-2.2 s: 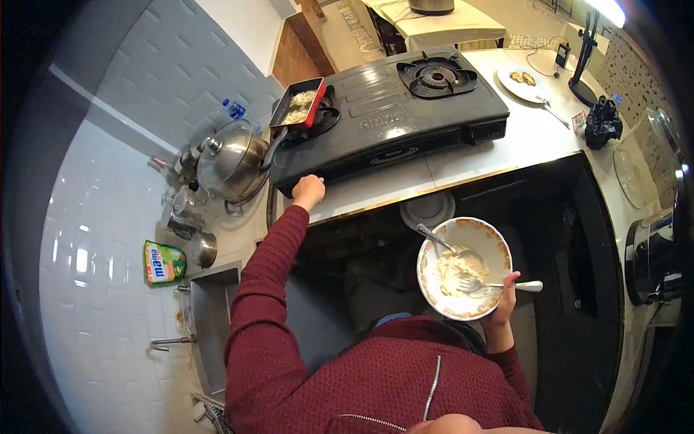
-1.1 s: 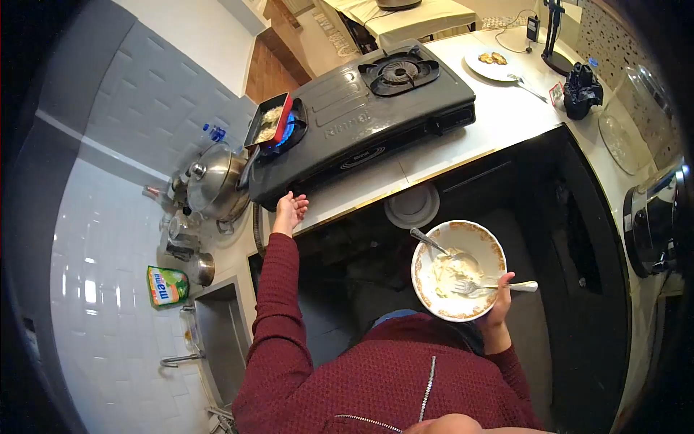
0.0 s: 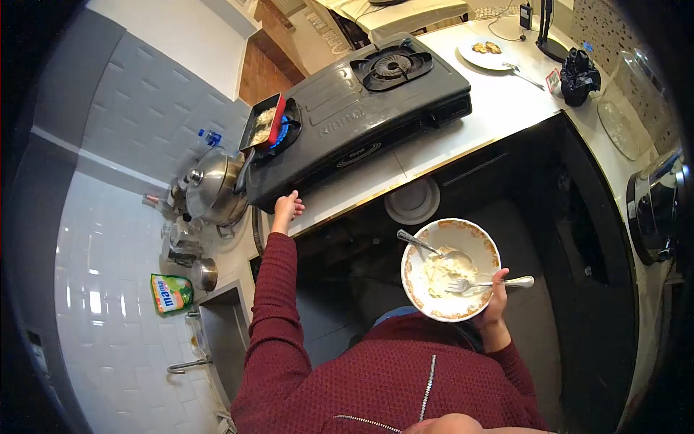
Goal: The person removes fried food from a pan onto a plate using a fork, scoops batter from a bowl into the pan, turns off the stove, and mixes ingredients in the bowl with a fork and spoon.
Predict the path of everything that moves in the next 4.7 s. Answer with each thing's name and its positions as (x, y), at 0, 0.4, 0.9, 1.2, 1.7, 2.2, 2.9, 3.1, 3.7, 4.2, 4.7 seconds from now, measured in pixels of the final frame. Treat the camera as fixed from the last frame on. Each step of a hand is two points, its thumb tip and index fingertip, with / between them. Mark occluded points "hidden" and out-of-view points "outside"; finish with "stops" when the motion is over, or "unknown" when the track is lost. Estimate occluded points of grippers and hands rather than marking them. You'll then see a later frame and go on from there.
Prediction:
left hand: (295, 190)/(299, 202) (296, 191)/(297, 202) (296, 189)/(297, 201) (296, 191)/(297, 203) (296, 192)/(296, 203) (295, 192)/(296, 203) (286, 190)/(297, 202) (286, 191)/(297, 201) (287, 190)/(297, 202) (292, 191)/(292, 206) (385, 242)/(401, 243)

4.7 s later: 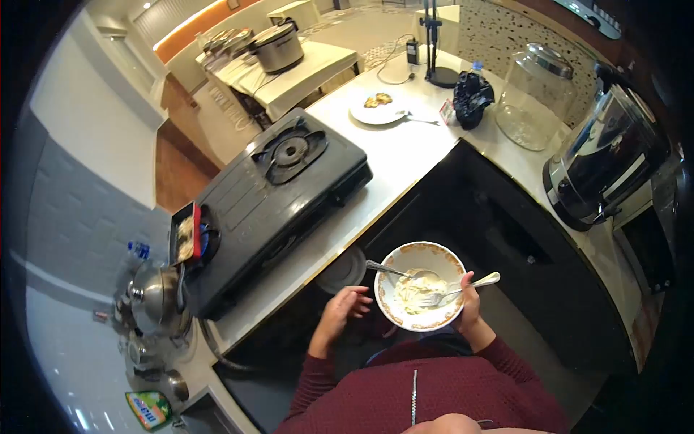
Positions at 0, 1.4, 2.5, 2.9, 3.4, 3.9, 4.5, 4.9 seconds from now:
white bowl with orange patterned rim: (421, 286) (406, 269) (398, 259) stops
metal fork: (460, 290) (434, 262) (435, 266) (431, 275) (425, 255) (441, 272) (431, 249) (425, 256)
metal spoon: (391, 271) (381, 279) (373, 292) (375, 288) (375, 293) (372, 290) (368, 287) (370, 282)
left hand: (352, 292)/(365, 289) (375, 294)/(379, 291) (361, 310)/(359, 297) (369, 301)/(366, 289) (363, 304)/(362, 293) unknown
right hand: (471, 271)/(437, 270) (444, 243)/(430, 253) (459, 256)/(457, 256) (444, 262)/(441, 263) (436, 254)/(436, 251) (464, 269)/(455, 271) (453, 244)/(449, 244) (443, 240)/(437, 245)

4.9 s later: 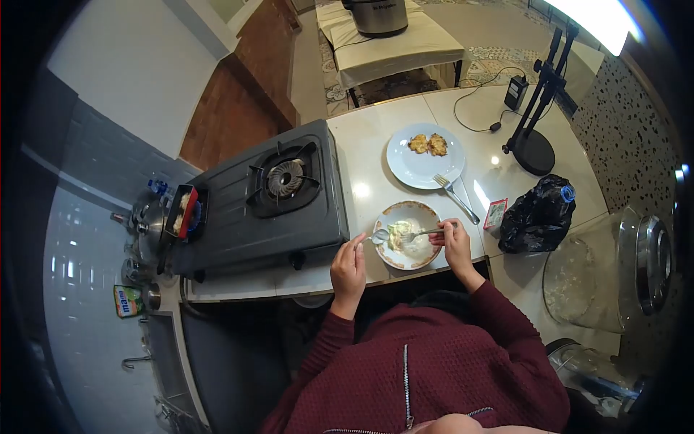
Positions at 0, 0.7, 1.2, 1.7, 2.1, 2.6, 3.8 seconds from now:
right hand: (447, 222)/(441, 226) (437, 230)/(432, 225) (442, 242)/(435, 240) (448, 223)/(447, 221) (443, 241)/(442, 239) (438, 248)/(437, 245) (443, 252)/(440, 247)

